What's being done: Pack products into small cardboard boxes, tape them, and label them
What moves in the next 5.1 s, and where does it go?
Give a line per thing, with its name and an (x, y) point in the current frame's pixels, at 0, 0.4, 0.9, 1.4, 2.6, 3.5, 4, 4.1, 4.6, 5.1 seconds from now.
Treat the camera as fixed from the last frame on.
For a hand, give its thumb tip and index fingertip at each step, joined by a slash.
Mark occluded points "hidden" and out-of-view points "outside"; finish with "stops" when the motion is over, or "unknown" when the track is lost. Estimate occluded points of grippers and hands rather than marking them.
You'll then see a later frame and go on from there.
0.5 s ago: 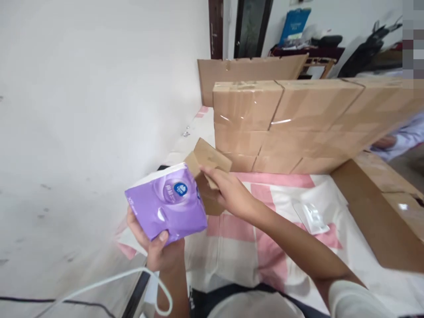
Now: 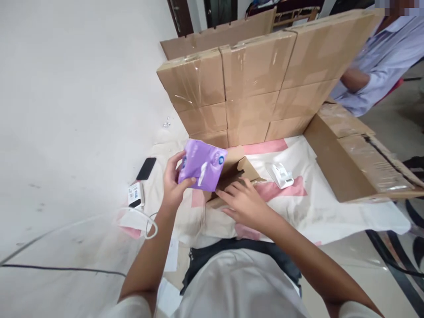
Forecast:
purple tissue pack: (202, 165) (234, 178) (236, 181) (237, 182) hidden hidden hidden hidden hidden hidden
left hand: (195, 176)/(184, 152) (229, 171)/(230, 167) (231, 178)/(235, 173) (222, 178)/(231, 174) (228, 192)/(226, 174) stops
right hand: (222, 207)/(218, 193) (251, 193)/(249, 187) (248, 191)/(248, 186) (253, 190)/(255, 184) (288, 170)/(286, 179) (284, 170)/(288, 181) (280, 171)/(287, 181) (279, 171)/(286, 181) (281, 173)/(285, 181) (287, 177)/(289, 190)

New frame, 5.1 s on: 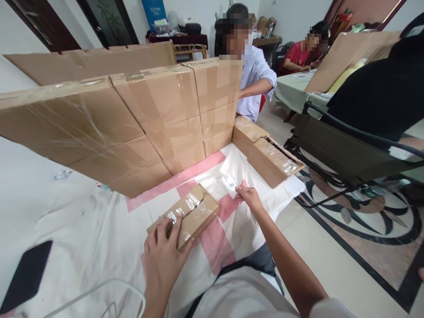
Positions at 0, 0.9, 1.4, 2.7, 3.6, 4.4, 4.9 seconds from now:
left hand: (186, 234)/(179, 216) (185, 234)/(178, 216) (186, 231)/(178, 215) (200, 279)/(204, 279) (184, 244)/(182, 230) (155, 244)/(140, 233) (171, 235)/(152, 215)
right hand: (235, 187)/(240, 197) (236, 190)/(238, 197) (237, 192)/(239, 199) (208, 247)/(222, 249) (192, 245)/(199, 249) (195, 206)/(194, 200) (184, 214)/(178, 201)

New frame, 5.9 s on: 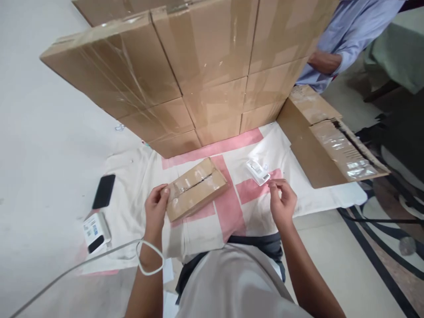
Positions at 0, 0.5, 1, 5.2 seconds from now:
small cardboard box with scribbled flap: (195, 189) (192, 198) (208, 215) (211, 206)
left hand: (168, 189)/(167, 186) (166, 189)/(167, 188) (172, 201)/(178, 200) unknown
right hand: (273, 185)/(268, 187) (279, 174)/(275, 171) (243, 222)/(238, 186) unknown

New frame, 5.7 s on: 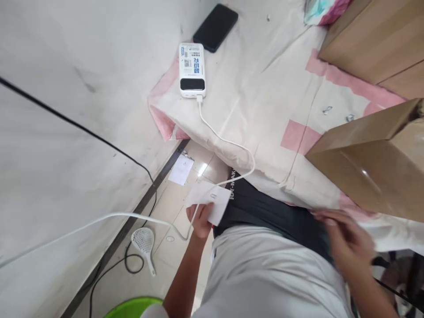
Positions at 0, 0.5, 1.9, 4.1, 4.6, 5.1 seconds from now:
small cardboard box with scribbled flap: (374, 163) (374, 163) (374, 163) (374, 163) (374, 163) (380, 156)
white label sheet: (209, 201) (293, 215) outside outside stops
small white label sticker: hidden hidden (363, 247) hidden (412, 247) (399, 196)
left hand: (207, 207)/(209, 204) (291, 241)/(294, 228) (351, 239)/(357, 249) unknown
right hand: (311, 219)/(305, 216) (327, 230)/(305, 216) outside (320, 244)/(313, 206) outside/(400, 251) (407, 207)/(386, 203)

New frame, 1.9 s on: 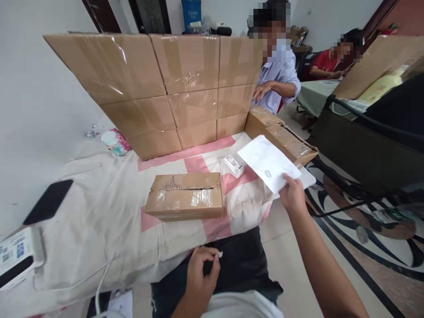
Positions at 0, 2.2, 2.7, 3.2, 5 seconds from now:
white label sheet: (268, 163) (245, 150) stops
small white label sticker: (219, 254) hidden (207, 243) (217, 198) (220, 201)
right hand: (281, 174)/(282, 168) (154, 317)/(165, 268) (213, 242)/(211, 248) (223, 200)/(220, 204) (222, 198)/(217, 183)

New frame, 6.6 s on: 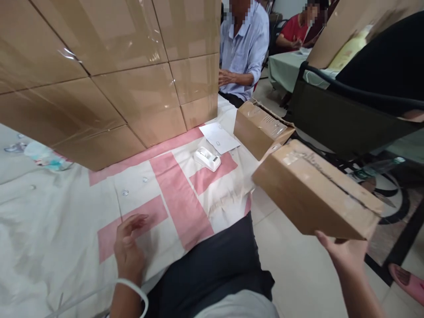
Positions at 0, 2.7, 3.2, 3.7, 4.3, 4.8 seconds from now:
small cardboard box with scribbled flap: (318, 190) hidden hidden (225, 101) stops
small cardboard box with notched flaps: hidden (12, 116) outside (114, 171) (114, 174) (118, 173)
white, pink and teal tissue pack: (48, 157) hidden outside (147, 215) (151, 209) (160, 212)
right hand: (311, 225)/(336, 202) (7, 147)/(13, 138) outside (132, 193)/(135, 199) (133, 185)/(122, 176) (144, 172)/(130, 172)

